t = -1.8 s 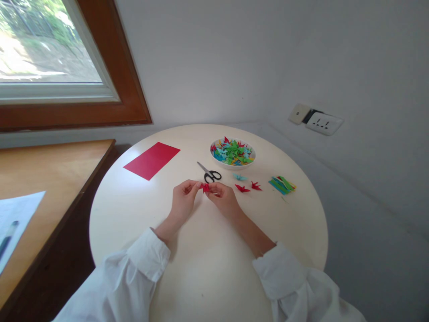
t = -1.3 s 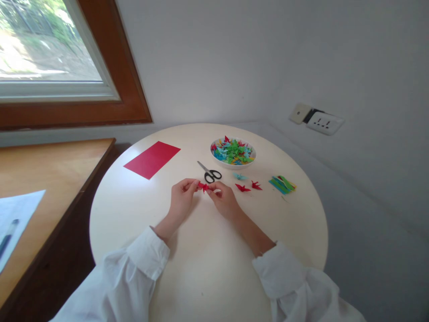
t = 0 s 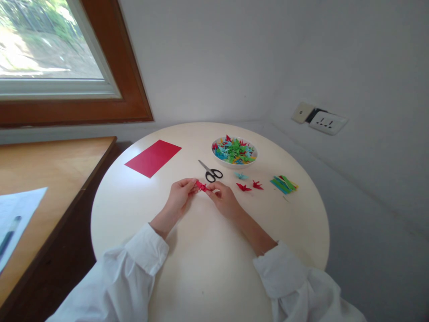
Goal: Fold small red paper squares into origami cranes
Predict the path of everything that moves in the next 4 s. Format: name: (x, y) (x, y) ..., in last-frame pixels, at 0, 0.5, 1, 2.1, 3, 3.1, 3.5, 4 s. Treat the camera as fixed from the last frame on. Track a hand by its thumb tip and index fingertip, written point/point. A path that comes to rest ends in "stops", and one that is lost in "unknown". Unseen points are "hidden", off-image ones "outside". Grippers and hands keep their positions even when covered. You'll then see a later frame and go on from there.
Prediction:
small red origami crane: (202, 187) (202, 187) (209, 180) (211, 189) (212, 193) (212, 193) (213, 194) (209, 185)
left hand: (200, 181)/(199, 184) (200, 179)/(199, 183) (206, 186)/(204, 186) (203, 190)/(209, 191) (206, 194)/(209, 197) (205, 195)/(209, 197) (207, 194)/(210, 198) (205, 185)/(200, 187)
right hand: (207, 190)/(204, 192) (206, 190)/(204, 191) (211, 184)/(210, 187) (214, 184)/(216, 192) (213, 187)/(215, 194) (213, 188)/(215, 195) (213, 188)/(214, 197) (214, 181)/(216, 181)

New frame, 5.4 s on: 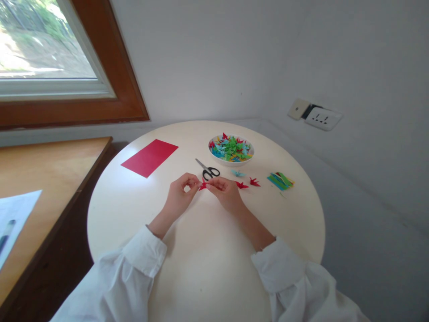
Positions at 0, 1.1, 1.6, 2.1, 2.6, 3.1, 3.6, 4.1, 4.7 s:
small red origami crane: (203, 186) (205, 185) (205, 185) (204, 190) (203, 190) (203, 193) (235, 174) (234, 180) (234, 180)
red paper sheet: (150, 157) (150, 157) (150, 157) (150, 157) (150, 157) (150, 157) (150, 157) (146, 158) (153, 178)
left hand: (202, 184)/(199, 185) (200, 183)/(196, 184) (197, 185)/(196, 187) (200, 187)/(199, 191) (198, 187)/(200, 191) (201, 188)/(201, 190) (192, 180)/(194, 180) (170, 171)/(163, 160) (157, 204)/(154, 191)
right hand: (207, 186)/(206, 185) (207, 185)/(207, 184) (206, 187)/(203, 181) (204, 191)/(202, 191) (203, 191)/(201, 192) (205, 191)/(205, 194) (235, 173)/(234, 175) (241, 168)/(238, 169) (199, 199)/(194, 197)

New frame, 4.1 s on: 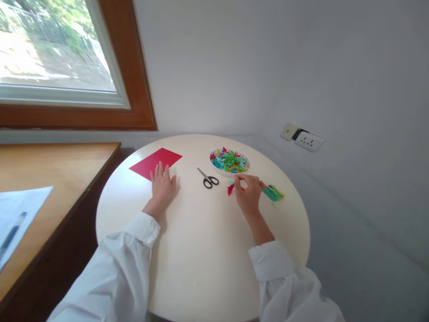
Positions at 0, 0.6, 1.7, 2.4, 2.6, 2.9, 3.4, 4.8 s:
red paper sheet: (156, 164) (160, 182) (188, 216) (183, 210) (183, 207) (184, 203) stops
left hand: (174, 177)/(169, 166) (160, 206)/(158, 195) (184, 248)/(188, 223) (185, 221)/(183, 230) (183, 212)/(179, 227) (183, 208)/(179, 220) (183, 207)/(184, 201) (184, 208)/(187, 201)
right hand: (238, 178)/(234, 179) (199, 203)/(195, 201) (199, 242)/(198, 215) (210, 219)/(208, 218) (207, 208)/(209, 215) (206, 204)/(207, 204) (207, 202)/(204, 202) (209, 206)/(207, 205)

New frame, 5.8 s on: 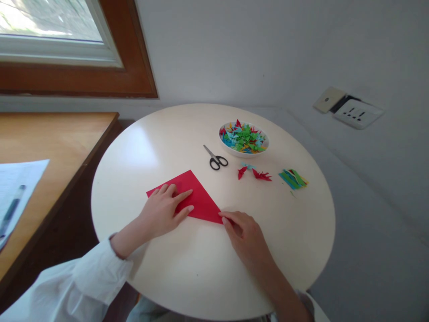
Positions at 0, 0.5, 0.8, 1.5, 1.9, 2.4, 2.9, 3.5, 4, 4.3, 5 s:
left hand: (191, 205)/(191, 191) (191, 208)/(191, 191) (192, 208)/(192, 191) (196, 210)/(198, 194) stops

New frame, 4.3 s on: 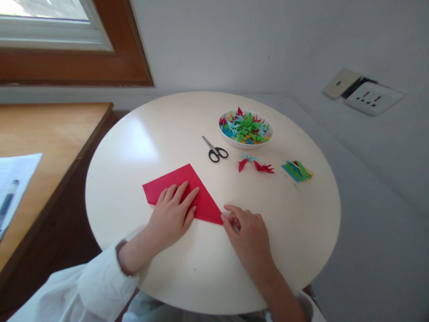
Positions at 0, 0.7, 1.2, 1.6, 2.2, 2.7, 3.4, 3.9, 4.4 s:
right hand: (226, 213)/(224, 209) (227, 213)/(224, 209) (227, 213)/(223, 209) (226, 214)/(224, 208) (233, 215)/(227, 207) (225, 240)/(211, 224) (211, 241)/(206, 223) (234, 247)/(226, 229) (242, 252)/(234, 229)

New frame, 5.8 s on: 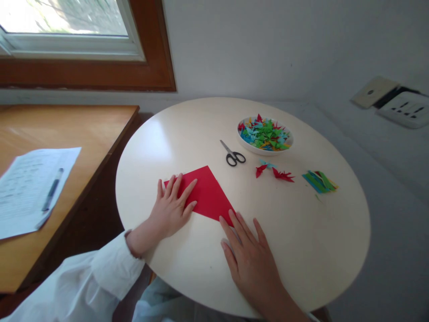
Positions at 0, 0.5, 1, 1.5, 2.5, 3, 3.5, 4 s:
red paper sheet: (202, 193) (202, 193) (201, 194) (201, 195) (201, 199) (201, 203) (204, 209) (203, 203)
left hand: (192, 201)/(194, 180) (194, 217)/(199, 190) (195, 236)/(203, 212) (193, 234)/(202, 212) (188, 232)/(187, 207) (187, 231)/(181, 206) (187, 231)/(183, 207) (180, 225)/(183, 205)
right hand: (226, 240)/(219, 218) (226, 240)/(219, 219) (225, 241)/(219, 220) (196, 236)/(201, 212) (243, 257)/(238, 234) (240, 263)/(239, 239) (223, 256)/(215, 232) (193, 237)/(186, 215)

